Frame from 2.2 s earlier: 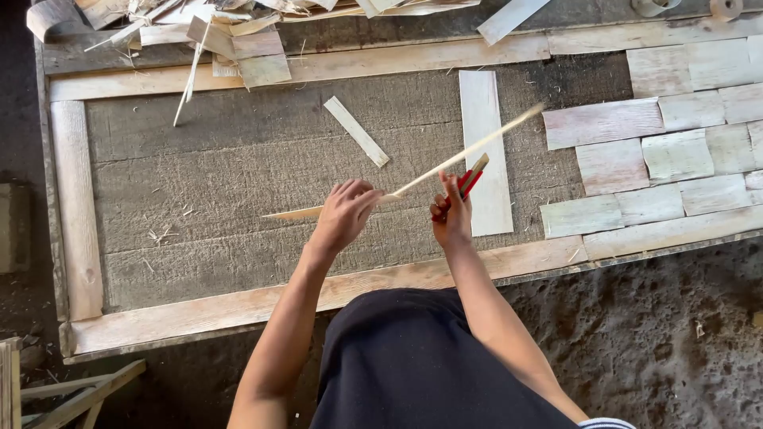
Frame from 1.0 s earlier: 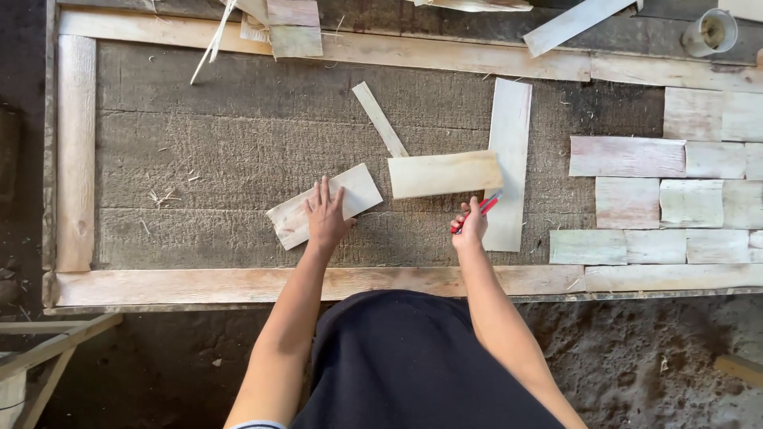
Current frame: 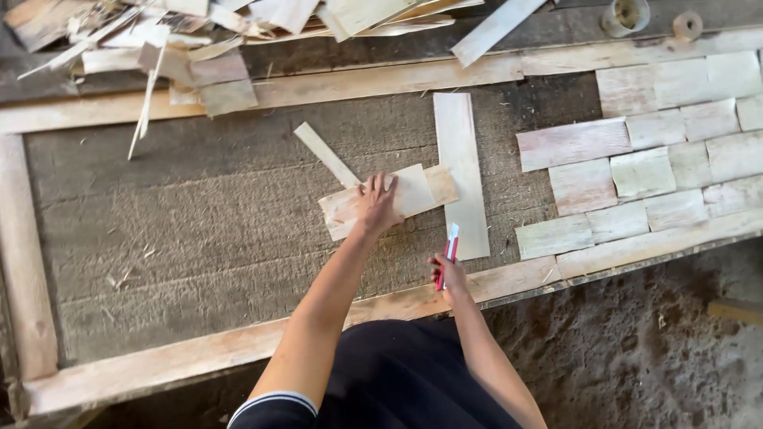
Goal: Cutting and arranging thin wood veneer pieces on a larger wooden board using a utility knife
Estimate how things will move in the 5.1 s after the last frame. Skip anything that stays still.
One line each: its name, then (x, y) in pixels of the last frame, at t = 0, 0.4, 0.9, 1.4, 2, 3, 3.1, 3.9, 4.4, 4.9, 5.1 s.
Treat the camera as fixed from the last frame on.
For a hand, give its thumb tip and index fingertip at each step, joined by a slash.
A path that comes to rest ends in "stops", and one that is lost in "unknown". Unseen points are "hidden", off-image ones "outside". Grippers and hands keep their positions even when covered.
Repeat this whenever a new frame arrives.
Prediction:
red utility knife: (448, 256) (484, 242) (476, 228) (467, 240) (422, 252) (504, 268) (509, 276) (487, 251) (455, 222) stops
long wide pale veneer sheet: (461, 175) (461, 175) (460, 172) (450, 184) (416, 181) (403, 266) (404, 271) (378, 262) (328, 267) (334, 275) (335, 276)
short pink-streaked veneer piece: (377, 203) (392, 200) (390, 202) (358, 212) (281, 244) stops
short yellowish veneer piece: (439, 186) (448, 182) (444, 181) (406, 177) (322, 198) stops
left hand: (405, 222)/(397, 180) (414, 221)/(411, 181) (412, 219)/(408, 178) (388, 224)/(372, 186) (346, 239)/(337, 231) (331, 262)/(325, 261) (334, 262)/(322, 261) (311, 263)/(295, 269) (369, 238)/(351, 223) (364, 229)/(348, 229) (364, 231)/(349, 233)
right hand: (434, 255)/(436, 257) (460, 248)/(479, 245) (454, 243)/(485, 231) (452, 252)/(456, 259) (398, 264)/(409, 267) (508, 257)/(494, 262) (528, 269)/(503, 266) (460, 249)/(467, 249) (421, 232)/(430, 233) stops

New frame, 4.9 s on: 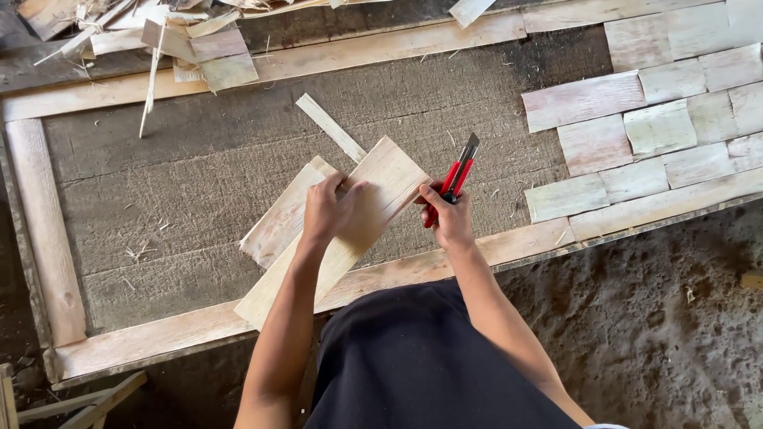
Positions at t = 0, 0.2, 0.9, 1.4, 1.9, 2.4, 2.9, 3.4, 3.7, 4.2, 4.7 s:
red utility knife: (454, 178) (451, 179) (467, 185) (466, 188) (418, 193) (404, 187) (401, 184) (402, 184) (402, 187) (404, 195) (407, 205)
long wide pale veneer sheet: (336, 234) (338, 235) (361, 202) (356, 198) (352, 204) stops
left hand: (363, 186)/(348, 188) (364, 188)/(350, 193) (375, 239)/(345, 180) (378, 223)/(362, 166) (380, 216)/(360, 174) stops
right hand: (422, 184)/(427, 186) (422, 185)/(427, 188) (448, 183)/(452, 186) (449, 190)/(455, 191) (416, 204)/(421, 210) (401, 200)/(408, 204) (399, 198)/(404, 202) (401, 199)/(407, 204) (403, 203)/(408, 209) (403, 211)/(408, 219) (407, 219)/(413, 229)

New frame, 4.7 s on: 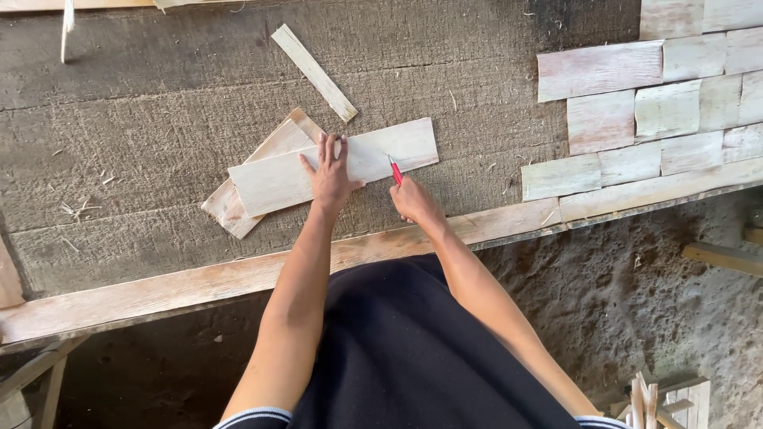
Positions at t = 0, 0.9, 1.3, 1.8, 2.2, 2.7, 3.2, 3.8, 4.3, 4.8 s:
red utility knife: (397, 175) (401, 191) (402, 190) (404, 191) (408, 205) (427, 209) (444, 170) stops
narrow veneer strip: (314, 73) (314, 73) (311, 70) (347, 77) (379, 127) (378, 158) (404, 182) (411, 189) (410, 189) (368, 169)
left hand: (363, 183)/(345, 137) (335, 119)/(324, 101) (349, 99)/(312, 80) (345, 114)/(344, 106) (395, 174)/(387, 158) (400, 201)/(390, 186) (411, 223)/(408, 206) (417, 233)/(415, 214) (409, 218)/(411, 201) (377, 189)/(373, 181)
right hand: (396, 192)/(401, 201) (395, 211)/(399, 216) (394, 206)/(403, 206) (397, 213)/(405, 214) (400, 210)/(399, 213) (411, 215)/(416, 217) (418, 173)/(419, 170) (426, 173)/(426, 170) (417, 178)/(420, 171) (430, 178)/(429, 174)

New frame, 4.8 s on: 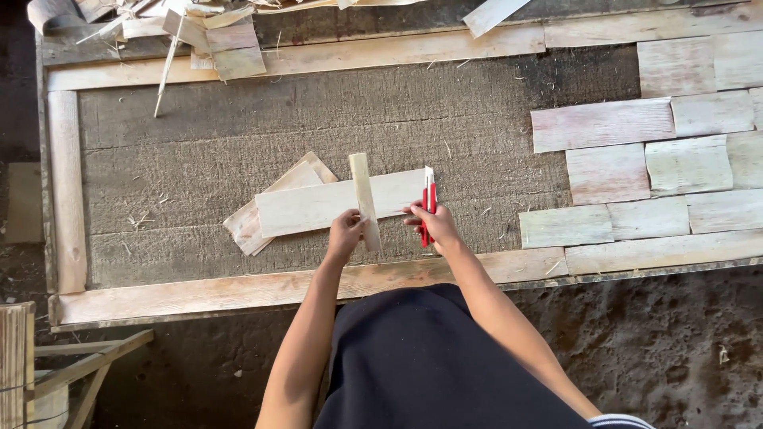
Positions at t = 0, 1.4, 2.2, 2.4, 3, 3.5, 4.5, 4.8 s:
red utility knife: (428, 205) (405, 223) (406, 223) (406, 222) (405, 220) (398, 195) (387, 204) (392, 228)
narrow veneer strip: (364, 201) (380, 201) (380, 201) (380, 201) (380, 200) (381, 201) (375, 194) (378, 201)
left hand: (369, 218)/(367, 212) (383, 217)/(378, 188) stops
right hand: (410, 207)/(411, 205) (391, 236)/(396, 235) (394, 240)/(398, 237) (394, 240)/(398, 236) (392, 239)/(398, 236) (389, 212)/(398, 209) (375, 219)/(387, 222) (381, 247)/(390, 245)

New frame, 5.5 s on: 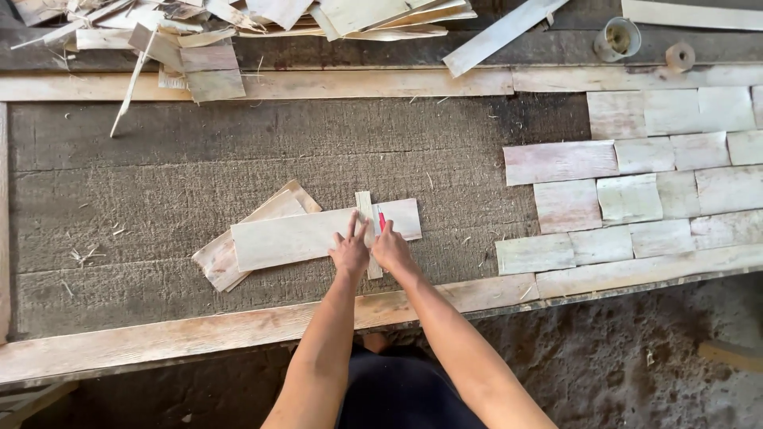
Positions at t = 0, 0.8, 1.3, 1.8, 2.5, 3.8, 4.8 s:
red utility knife: (383, 223) (373, 218) (381, 254) (390, 253) (372, 217) (384, 268) (377, 219)
right hand: (375, 240)/(381, 233) (365, 237)/(371, 231) (374, 278)/(383, 266) (382, 270)/(388, 266) (369, 236)/(370, 212) (382, 290)/(383, 264) (375, 237)/(375, 214)

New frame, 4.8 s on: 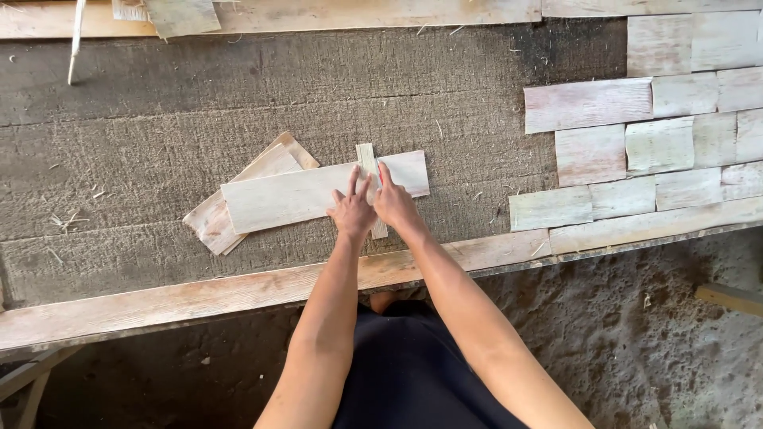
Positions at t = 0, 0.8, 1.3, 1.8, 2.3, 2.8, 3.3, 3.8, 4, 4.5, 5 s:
red utility knife: (380, 174) (382, 199) (392, 238) (390, 217) (361, 158) (364, 155) (340, 168) stops
narrow veneer strip: (372, 191) (371, 188) (372, 188) (366, 191) (217, 131) stops
long wide pale veneer sheet: (325, 192) (325, 192) (325, 192) (325, 191) (328, 195) (317, 223) (317, 217) (323, 222) (327, 225) (372, 225) (345, 213)
left hand: (375, 199)/(370, 177) (373, 208)/(370, 178) (374, 208)/(370, 175) (363, 210)/(344, 165) (353, 217)/(350, 167) (342, 250)/(346, 194) (346, 247)/(339, 183) (365, 250)/(370, 187) (365, 256)/(369, 193) (408, 265)/(414, 197) (373, 244)/(383, 183)
right hand: (378, 193)/(378, 167) (379, 225)/(378, 192) (380, 252)/(398, 228) (373, 235)/(391, 225) (351, 164)/(355, 162) (372, 173)/(376, 158) (406, 161)/(416, 166) (444, 164)/(437, 181) (444, 165)/(435, 182) (402, 184)/(385, 200) (424, 159)/(426, 155)

